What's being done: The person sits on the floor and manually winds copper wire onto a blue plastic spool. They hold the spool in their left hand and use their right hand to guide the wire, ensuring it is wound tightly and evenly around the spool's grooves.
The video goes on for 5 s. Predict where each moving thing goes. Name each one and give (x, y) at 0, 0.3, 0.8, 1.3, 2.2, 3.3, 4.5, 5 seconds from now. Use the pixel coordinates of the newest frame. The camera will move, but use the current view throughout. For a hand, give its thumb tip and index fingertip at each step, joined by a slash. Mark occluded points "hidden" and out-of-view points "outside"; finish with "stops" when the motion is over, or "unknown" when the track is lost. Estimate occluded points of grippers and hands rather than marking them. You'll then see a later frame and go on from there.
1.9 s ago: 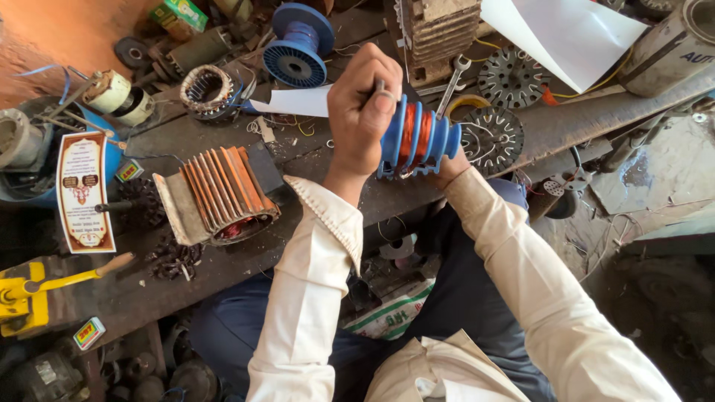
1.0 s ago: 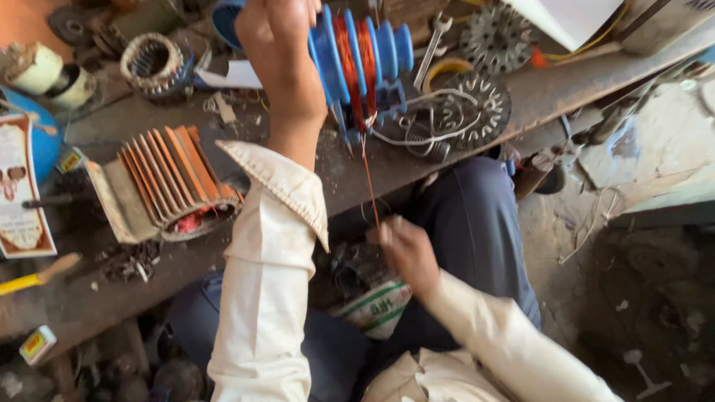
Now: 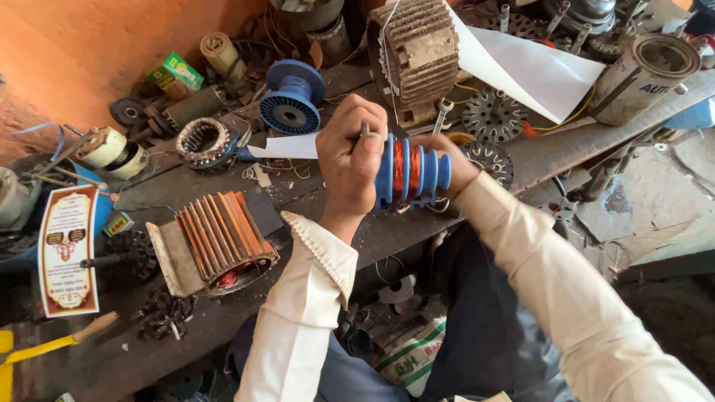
blue stepped plastic winding spool: (410, 173) (412, 177) (391, 151) (425, 166) (424, 161) (410, 147) (395, 152) (407, 179)
thin copper wire strand: hidden hidden (409, 269) (405, 257) (400, 239) hidden (397, 277) (390, 237)
left hand: (381, 133)/(377, 143) (375, 133)/(376, 145) (340, 99)/(347, 120) (399, 117)/(390, 130) (398, 114)/(390, 126) (390, 79)/(374, 103) (357, 100)/(356, 118) (388, 140)/(378, 143)
right hand: (405, 157)/(393, 154) (408, 159)/(396, 164) (437, 375)/(415, 337) (460, 110)/(439, 115) (398, 293)/(399, 304) (499, 312)/(479, 297) (416, 394)/(393, 360) (398, 110)/(394, 107)

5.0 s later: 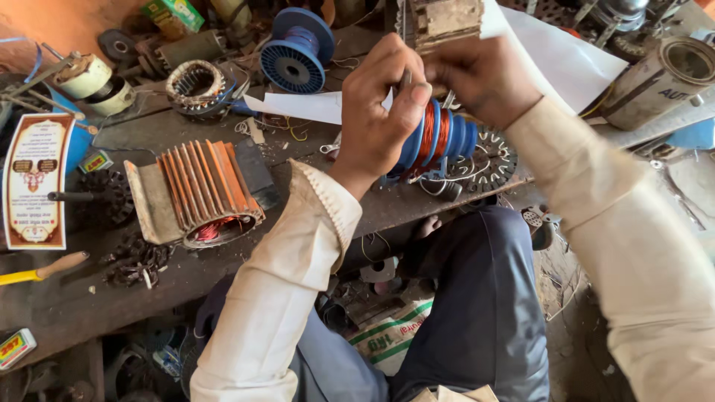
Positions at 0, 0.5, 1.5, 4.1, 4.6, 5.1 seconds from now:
blue stepped plastic winding spool: (438, 138) (426, 127) (432, 135) (374, 106) (389, 99) (401, 107)
thin copper wire strand: (394, 209) (390, 182) hidden hidden (392, 153) (399, 160)
left hand: (429, 88)/(412, 96) (403, 63)/(397, 83) (405, 81)/(400, 93) (336, 81)/(332, 86) (342, 78)/(340, 82) unknown
right hand: (431, 71)/(427, 67) (407, 198)/(394, 200) (420, 120)/(411, 113) (398, 151)/(392, 139) (393, 166)/(393, 167) (403, 177)/(400, 162)

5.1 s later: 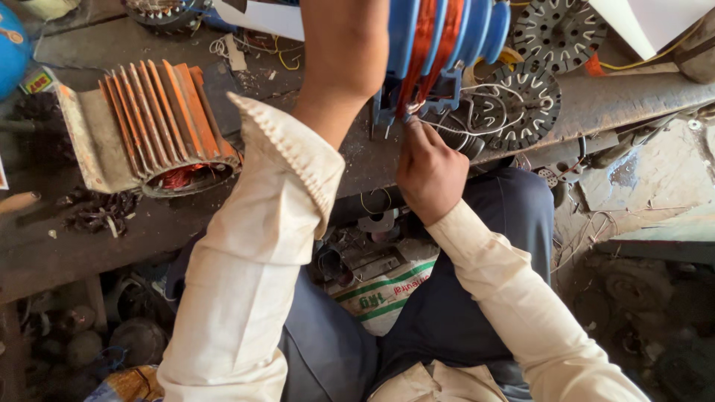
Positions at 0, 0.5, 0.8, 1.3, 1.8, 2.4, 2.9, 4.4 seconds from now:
blue stepped plastic winding spool: (417, 42) (446, 67) (475, 92) (467, 92) (471, 57) (484, 103) (459, 59) (459, 72)
thin copper wire strand: (406, 115) (420, 218) (418, 217) (416, 216) (414, 215) (397, 191) (386, 176) (405, 237)
right hand: (408, 137)/(406, 117) (444, 326)/(433, 293) (537, 7)/outside (431, 85)/(421, 86) (414, 325)/(405, 286) (452, 53)/(445, 47) (386, 230)/(378, 239) (400, 359)/(383, 319)

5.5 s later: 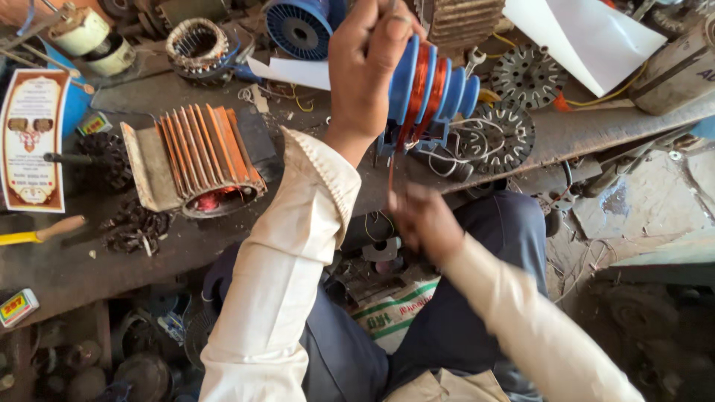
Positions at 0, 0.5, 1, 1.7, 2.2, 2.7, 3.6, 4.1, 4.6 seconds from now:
blue stepped plastic winding spool: (431, 87) (439, 103) (441, 117) (419, 71) (445, 118) (416, 81) (426, 107) (417, 72) (448, 103)
thin copper wire strand: (392, 173) hidden hidden (406, 231) (408, 233) (408, 234) (412, 186) (404, 227) (410, 229)
left hand: (403, 25)/(406, 38) (415, 42)/(406, 48) (410, 54)/(419, 58) (380, 10)/(383, 24) (423, 70)/(420, 64) (360, 21)/(374, 29) (382, 52)/(393, 56) (372, 1)/(379, 14) (416, 44)/(408, 49)
right hand: (396, 201)/(397, 214) (462, 169)/(448, 157) (432, 92)/(418, 83) (422, 325)/(407, 305) (430, 84)/(423, 67) (411, 333)/(395, 301) (415, 219)/(406, 221) (415, 333)/(392, 299) unknown

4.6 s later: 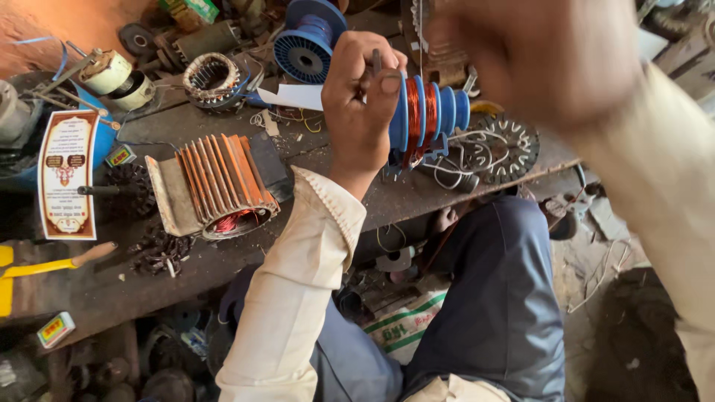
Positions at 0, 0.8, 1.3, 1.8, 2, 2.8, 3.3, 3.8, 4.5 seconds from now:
blue stepped plastic winding spool: (427, 114) (402, 98) (422, 130) (413, 98) (431, 112) (426, 102) (465, 134) (449, 146) (433, 135)
thin copper wire strand: (408, 233) (416, 235) (412, 237) (408, 240) (412, 237) (428, 222) hidden hidden hidden
left hand: (392, 66)/(389, 69) (351, 46)/(362, 57) (380, 85)/(390, 85) (363, 49)/(373, 58) (389, 61)/(391, 73) (376, 51)/(386, 61) (446, 90)/(427, 97) (409, 97)/(412, 99) (382, 95)/(398, 91)

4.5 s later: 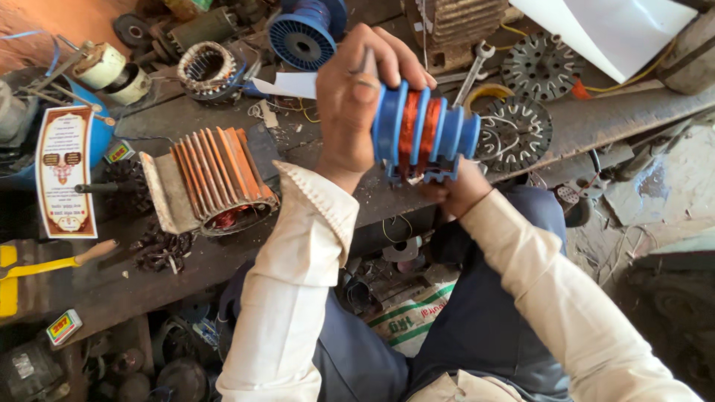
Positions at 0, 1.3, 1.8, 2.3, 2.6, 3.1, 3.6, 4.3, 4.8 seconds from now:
blue stepped plastic winding spool: (425, 130) (434, 148) (422, 122) (449, 160) (419, 137) (422, 113) (412, 82) (392, 75) (441, 120)
thin copper wire strand: hidden hidden (417, 248) (411, 217) (409, 208) (414, 248) (398, 226) (413, 180) hidden
left hand: (364, 90)/(386, 82) (396, 97)/(393, 100) (374, 77)/(372, 87) (424, 123)/(411, 122) (378, 93)/(370, 99) (371, 72)/(369, 79) (363, 36)/(360, 38) (355, 38)/(349, 56) (414, 72)/(399, 65)
right hand: (424, 151)/(410, 147) (424, 172)/(419, 165) (434, 340)/(417, 300) (432, 130)/(424, 125) (416, 252)/(407, 253) (427, 356)/(422, 326) (416, 161)/(410, 136) (431, 213)/(419, 204) (467, 70)/(459, 64)

